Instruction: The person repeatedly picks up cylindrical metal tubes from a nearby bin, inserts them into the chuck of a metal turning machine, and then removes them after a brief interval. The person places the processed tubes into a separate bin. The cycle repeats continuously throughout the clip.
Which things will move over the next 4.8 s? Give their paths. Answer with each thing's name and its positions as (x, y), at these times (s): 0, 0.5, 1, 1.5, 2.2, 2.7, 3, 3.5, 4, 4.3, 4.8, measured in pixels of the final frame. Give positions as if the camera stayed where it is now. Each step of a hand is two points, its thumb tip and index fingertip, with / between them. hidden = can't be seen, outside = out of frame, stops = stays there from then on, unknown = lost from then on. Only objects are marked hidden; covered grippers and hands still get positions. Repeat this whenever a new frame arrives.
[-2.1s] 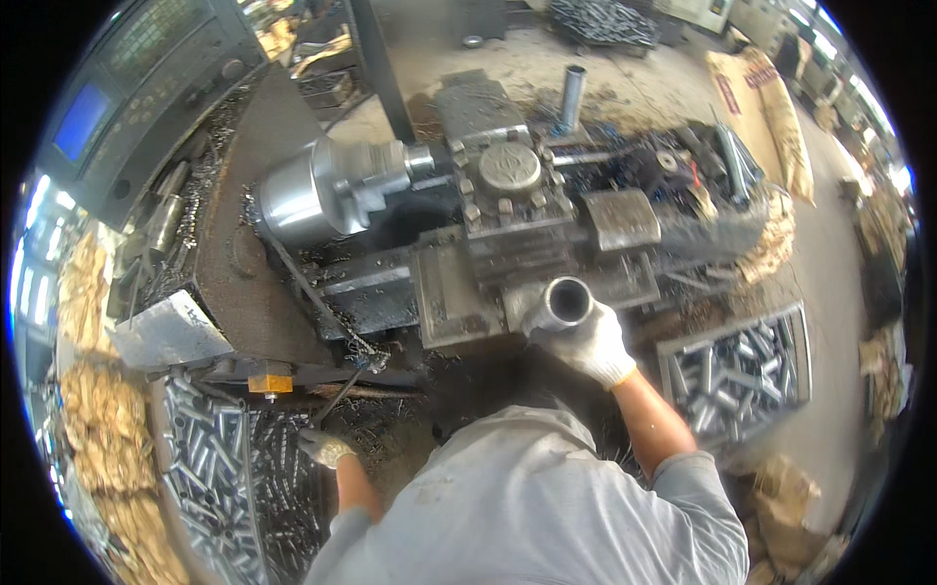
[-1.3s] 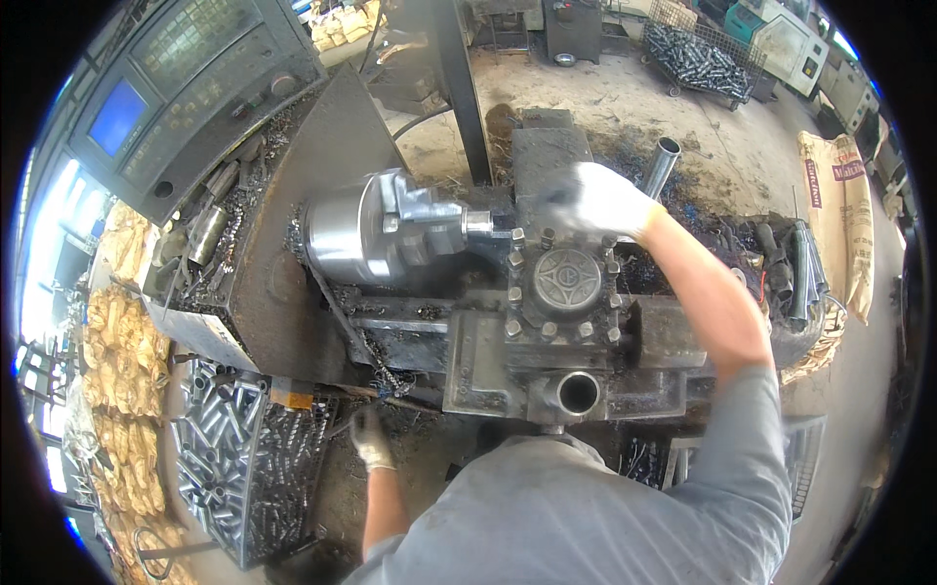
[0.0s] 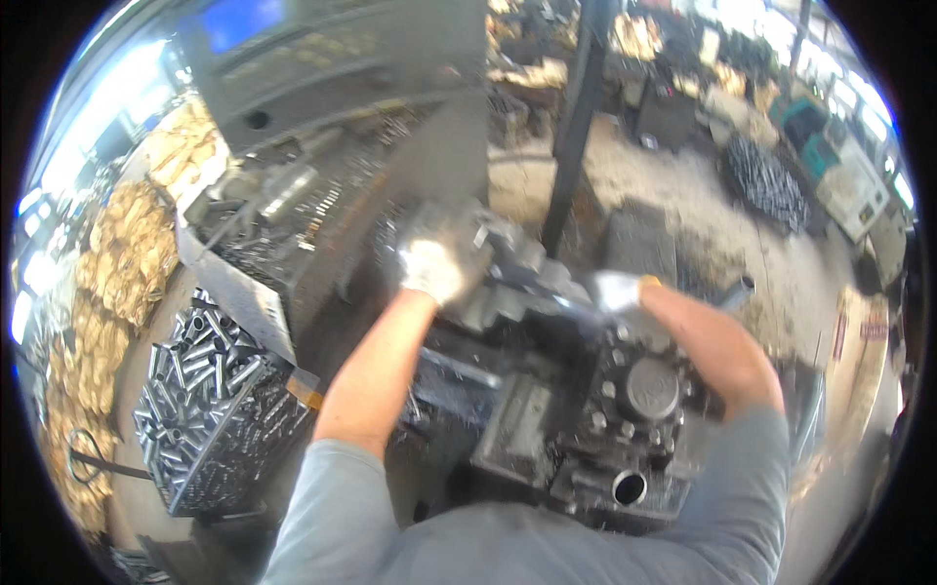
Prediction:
steel tube: (612, 484) (612, 484) (612, 484) (612, 484) (449, 435) (504, 380) (601, 275) (563, 295) stops
steel tube: (564, 300) (536, 386) (525, 457) outside hidden hidden hidden hidden hidden hidden hidden
steel half sleeve: hidden (577, 373) (551, 415) (532, 442) (532, 434) (510, 393) (613, 274) hidden hidden hidden hidden
steel half sleeve: hidden hidden (488, 447) (464, 450) (436, 433) hidden hidden hidden hidden hidden hidden
left hand: (478, 245)/(473, 206) (529, 382)/(533, 323) (495, 434)/(506, 438) (467, 412)/(491, 433) (454, 393)/(476, 409) (451, 375)/(495, 345) (412, 399)/(422, 387) (290, 409)/(305, 411) (295, 401)/(294, 397) (334, 292)/(320, 264) (448, 197)/(426, 154)
right hand: (588, 327)/(592, 308) (565, 422)/(607, 372) (510, 507)/(523, 499) outside (524, 457)/(539, 439) (489, 423)/(516, 380) (639, 300)/(632, 263) (591, 334)/(599, 309) (632, 304)/(633, 267) (564, 473)/(562, 452) (518, 480)/(514, 470)

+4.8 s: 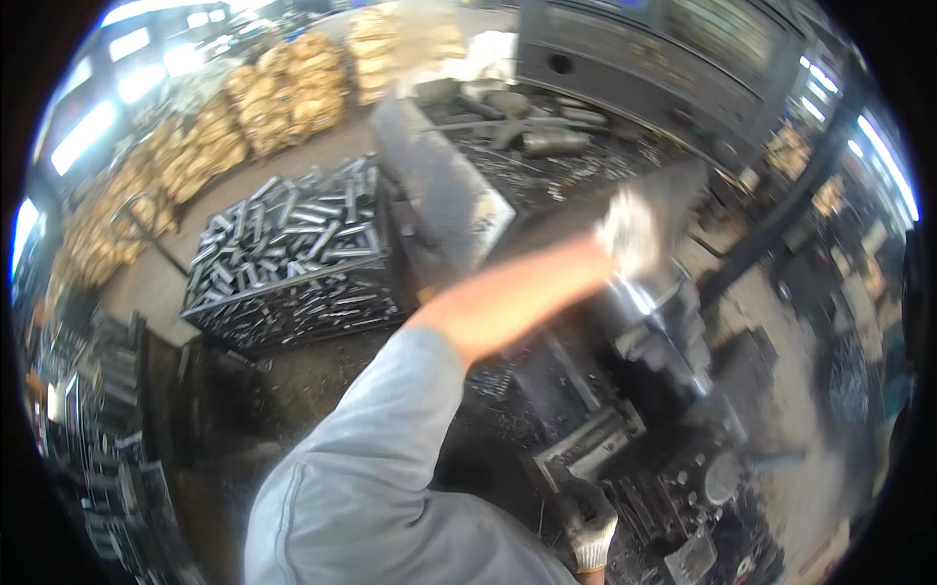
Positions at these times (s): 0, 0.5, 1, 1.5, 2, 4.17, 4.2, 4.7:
left hand: (684, 240)/(686, 197) (275, 579)/(273, 580) (276, 573)/(278, 571) (302, 580)/(307, 580) (255, 437)/(261, 439) (197, 580)/outside (201, 579)/outside unknown
right hand: (565, 495)/(569, 485) (366, 462)/(367, 450) (289, 494)/(289, 487) (305, 441)/(305, 436) (347, 231)/(352, 233) (161, 551)/(155, 545) (161, 552)/(155, 546) (139, 570)/(134, 566)

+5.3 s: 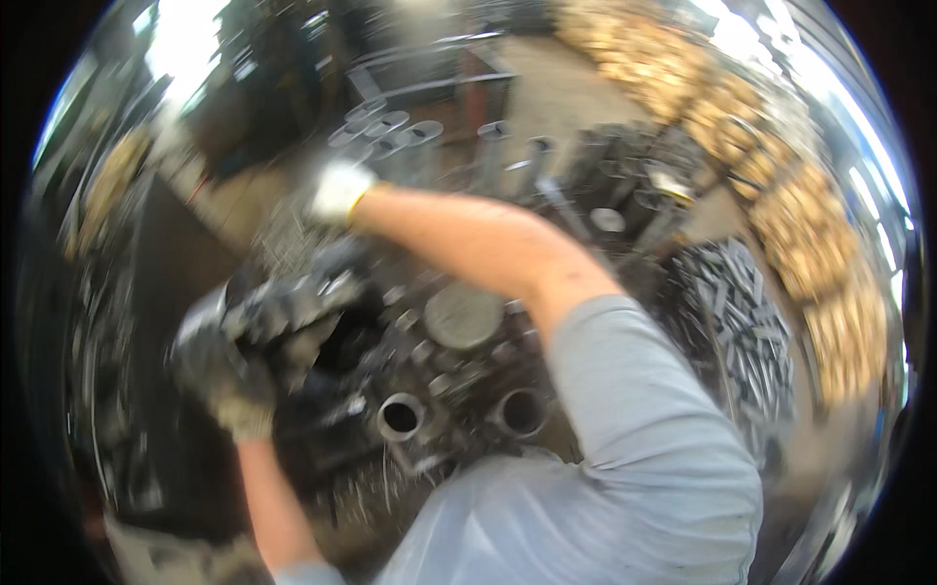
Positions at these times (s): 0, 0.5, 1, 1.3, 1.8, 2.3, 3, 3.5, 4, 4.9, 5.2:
steel tube: (517, 417) (517, 417) (517, 417) (517, 417) (517, 417) (496, 437) (394, 515) (355, 486) (330, 268) (339, 280) (339, 292)
steel tube: (337, 266) (357, 282) (385, 270) (411, 462) (467, 475) (541, 420) (507, 417) stops
steel half sleeve: hidden hidden (401, 277) (420, 468) (416, 454) (416, 454) (416, 454) (377, 468) (347, 246) hidden hidden
steel half sleeve: hidden hidden hidden hidden (399, 473) (396, 490) (391, 520) (361, 491) hidden hidden hidden
left hand: (245, 352)/(217, 324) (252, 355)/(217, 319) (308, 383)/(246, 340) (403, 452)/(399, 430) (374, 460)/(383, 447) (506, 435)/(472, 407) (380, 496)/(389, 468) (311, 480)/(343, 444) (434, 409)/(408, 391) (275, 552)/(293, 552) (237, 566)/(225, 573)
right hand: (321, 221)/(331, 216) (379, 296)/(380, 287) (440, 337)/(436, 275) (424, 488)/(424, 473) (495, 496)/(468, 469) (538, 451)/(505, 399) (507, 441)/(505, 412) (390, 490)/(387, 451) (385, 248)/(346, 219) (360, 302)/(342, 264) (483, 251)/(464, 213)

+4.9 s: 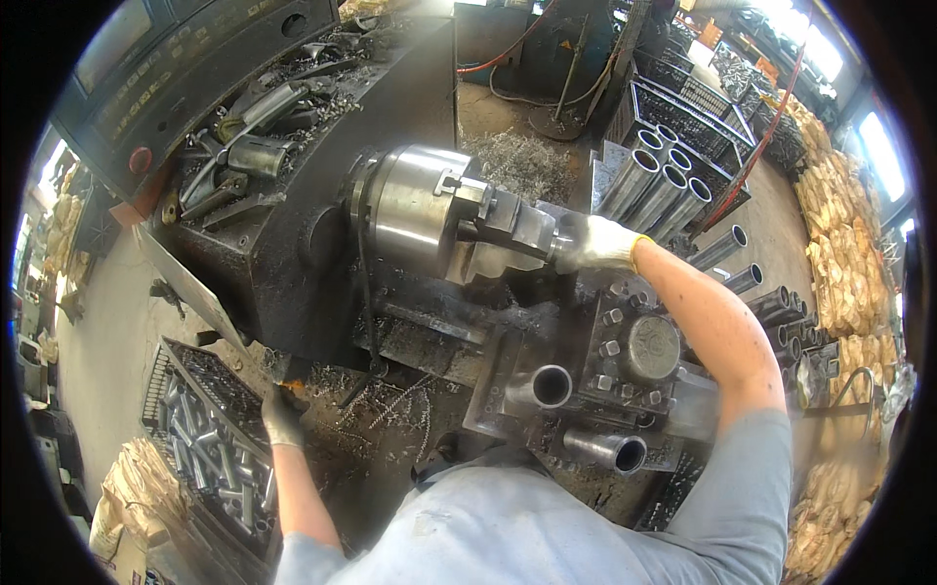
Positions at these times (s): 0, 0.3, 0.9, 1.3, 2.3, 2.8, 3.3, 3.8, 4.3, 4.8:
left hand: (266, 378)/(281, 392) (233, 362)/(214, 357) (229, 233)/(209, 203) (400, 521)/(393, 515) (334, 572)/(330, 566) (300, 518)/(290, 503) (246, 241)/(232, 202) (301, 56)/(286, 44) (305, 21)/(297, 5) (280, 38)/(254, 29)
right hand: (558, 267)/(561, 227) (694, 315)/(700, 276) (656, 481)/(669, 451) (591, 439)/(596, 429) (591, 401)/(611, 382) (690, 349)/(704, 319) (644, 255)/(648, 250) (649, 263)/(653, 260) (647, 274)/(653, 270) (649, 272)/(654, 266)

